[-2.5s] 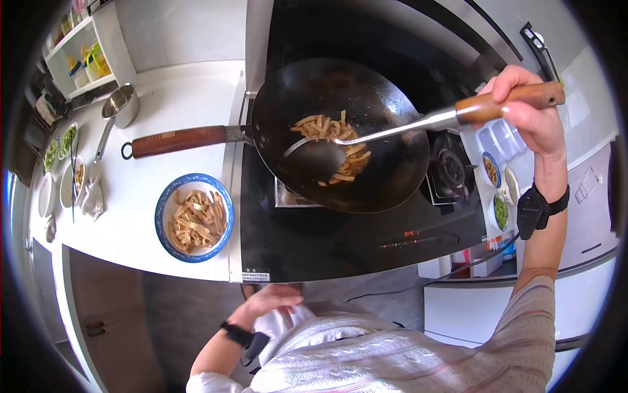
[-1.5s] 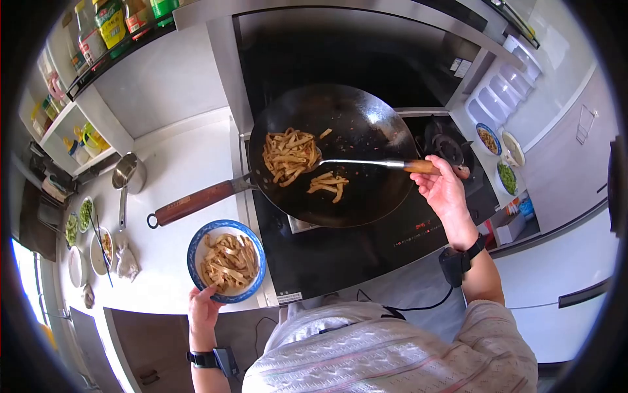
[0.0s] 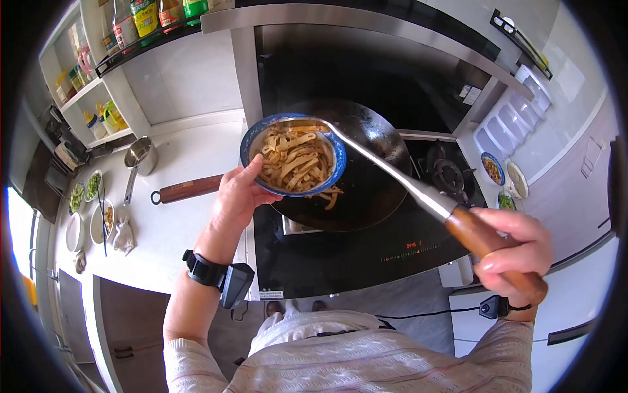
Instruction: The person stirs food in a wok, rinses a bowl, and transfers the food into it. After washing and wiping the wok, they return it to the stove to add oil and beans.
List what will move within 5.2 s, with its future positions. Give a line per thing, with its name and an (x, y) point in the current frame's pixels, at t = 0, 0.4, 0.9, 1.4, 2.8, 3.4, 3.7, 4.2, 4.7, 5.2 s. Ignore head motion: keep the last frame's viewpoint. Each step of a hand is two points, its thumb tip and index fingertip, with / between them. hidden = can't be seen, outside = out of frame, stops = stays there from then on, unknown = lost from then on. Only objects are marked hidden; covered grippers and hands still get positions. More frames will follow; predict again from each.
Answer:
metal spatula with wooden handle: (402, 179) (419, 114) (378, 122) (393, 139) (370, 154) (398, 116) (393, 133) (396, 116) (354, 115) (372, 129)
blue-rimmed bowl of tofu strips: (293, 155) (275, 160) (220, 179) (210, 191) (219, 208) (262, 165) (274, 158) (245, 163) (205, 188) (210, 196)
left hand: (256, 154)/(272, 166) (235, 164)/(253, 169) (176, 191)/(195, 182) (165, 203)/(181, 194) (172, 216)/(186, 206) (221, 164)/(238, 170) (234, 156)/(251, 162) (198, 171)/(217, 160) (161, 198)/(180, 186) unknown
right hand: (475, 276)/(485, 260) (498, 134)/(491, 126) (412, 137)/(412, 131) (453, 129)/(449, 121) (423, 147)/(415, 151) (495, 117)/(485, 115) (495, 204)/(500, 179) (435, 110)/(432, 109) (395, 129)/(393, 126) (426, 107)/(420, 102)

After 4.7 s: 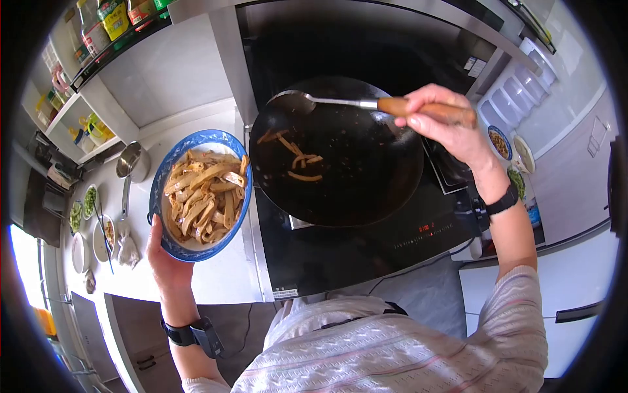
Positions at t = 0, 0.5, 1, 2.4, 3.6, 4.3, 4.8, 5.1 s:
metal spatula with wooden handle: (365, 103) (388, 121) (447, 106) (387, 162) (381, 195) (363, 290) (371, 201) (352, 214)
blue-rimmed bowl of tofu strips: (201, 196) (209, 202) (216, 208) hidden (270, 259) (239, 275) (298, 289) (374, 294)
right hand: (415, 118)/(412, 115) (456, 97)/(447, 89) (484, 72)/(479, 73) (505, 134)/(477, 114) (516, 260)/(508, 214) (476, 384)/(489, 353) (383, 264)/(384, 263) (369, 276)/(361, 270)

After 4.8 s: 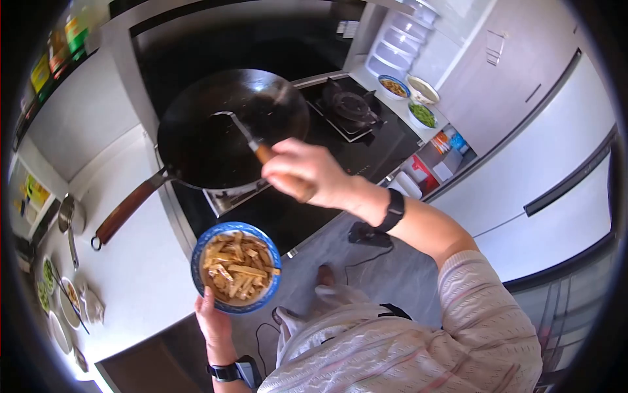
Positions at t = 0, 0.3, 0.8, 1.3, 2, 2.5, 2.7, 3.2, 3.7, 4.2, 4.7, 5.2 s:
metal spatula with wooden handle: (253, 143) (246, 167) (251, 161) (251, 161) (251, 161) (251, 161) (251, 161) (251, 161) (257, 157) (241, 200) hidden hidden
blue-rimmed bowl of tofu strips: (237, 267) (314, 245) (400, 149) (408, 122) (402, 114) (403, 114) (403, 114) (403, 114) (403, 114) (403, 114) hidden hidden
black wok with wooden handle: (233, 130) (233, 130) (233, 130) (233, 130) (233, 130) (233, 130) (233, 130) (233, 130) (225, 134) (209, 141) (91, 360) hidden
left hand: (208, 288)/(213, 277) (286, 245)/(286, 237) (393, 148)/(387, 149) (403, 119)/(402, 123) (399, 113)/(397, 117) (407, 118)/(400, 123) (405, 143)/(396, 146) (127, 253)/(102, 223) (185, 275)/(175, 265) (259, 311)/(251, 298) unknown
right hand: (276, 180)/(274, 175) (278, 207)/(269, 205) (434, 127)/(429, 129) (433, 123)/(428, 123) (439, 121)/(435, 123) (440, 130)/(435, 133) (435, 140)/(429, 144) (361, 191)/(349, 204) (313, 185)/(297, 199) (319, 232)/(305, 236) outside unknown

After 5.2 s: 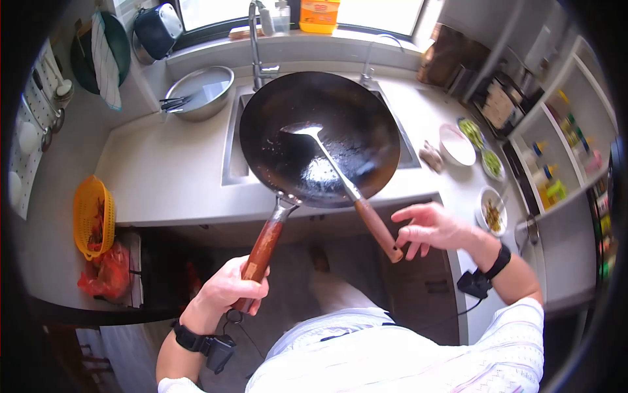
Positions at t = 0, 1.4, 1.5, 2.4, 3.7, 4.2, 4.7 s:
metal spatula with wooden handle: (348, 185) (304, 143) (307, 141) (301, 132) (402, 124) (417, 118) (407, 113)
black wok with wooden handle: (320, 140) (291, 140) (289, 140) (289, 141) (292, 141) (291, 146) (276, 156)
left hand: (264, 291)/(265, 276) (257, 209)/(259, 206) (258, 209)/(259, 206) (259, 208)/(259, 205) (260, 208)/(259, 204) (262, 203)/(260, 199) (265, 191)/(260, 189)
right hand: (403, 231)/(395, 222) (323, 166)/(328, 170) (327, 161)/(330, 154) (326, 148)/(316, 151) (422, 159)/(424, 147) (417, 139)/(418, 128) (373, 167)/(372, 168)

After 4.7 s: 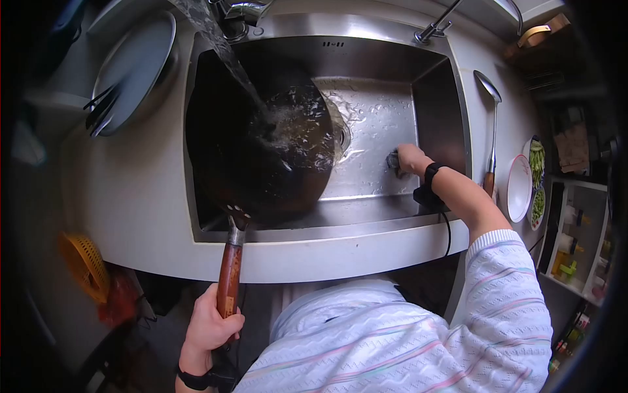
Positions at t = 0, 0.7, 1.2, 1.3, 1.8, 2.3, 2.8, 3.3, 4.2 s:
black wok with wooden handle: (263, 142) (252, 150) (242, 156) (245, 155) (245, 150) (239, 151) (230, 154) (240, 149) (235, 146)
gray scrubbing cloth: (395, 161) (259, 181) (226, 174) (230, 134) (230, 107) (269, 113) (247, 128) (295, 102) (296, 103)
left hand: (242, 320)/(236, 300) (237, 306)/(234, 287) (231, 304)/(230, 285) (233, 303)/(232, 284) (230, 301)/(229, 284) (227, 303)/(228, 286) (226, 299)/(228, 284) stops
right hand: (404, 163)/(402, 160) (288, 194)/(268, 185) (254, 192)/(229, 177) (253, 153)/(236, 131) (239, 137)/(231, 109) (289, 131)/(276, 109) (263, 150)/(248, 127) (317, 111)/(298, 105) (317, 120)/(308, 117)

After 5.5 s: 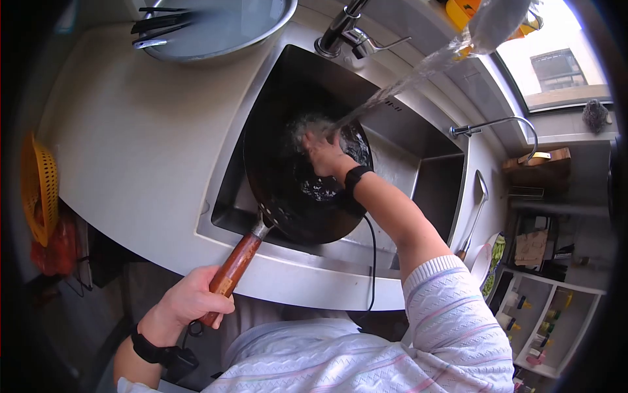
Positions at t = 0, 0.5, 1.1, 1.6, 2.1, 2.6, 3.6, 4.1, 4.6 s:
black wok with wooden handle: (308, 167) (325, 172) (322, 170) (314, 167) (321, 170) (331, 172) (427, 243) (466, 266) (464, 273)
gray scrubbing cloth: (312, 132) (311, 146) (353, 178) (324, 197) (340, 211) (410, 182) hidden hidden hidden
pinkish-brown rag: hidden hidden hidden hidden hidden hidden (460, 292) (463, 288) (451, 319)
left hand: (233, 309)/(234, 288) (232, 308)/(231, 291) (227, 308)/(232, 287) (225, 304)/(231, 285) (223, 303)/(230, 284) (225, 300)/(232, 283) (276, 364)/(276, 333) outside/(321, 378) outside/(315, 378)
right hand: (317, 165)/(303, 139) (311, 172)/(302, 144) (350, 194)/(340, 176) (343, 210)/(319, 198) (357, 221)/(333, 214) (401, 66)/(401, 46) (423, 349)/(426, 340) (455, 288)/(462, 276) (444, 319)/(446, 313)

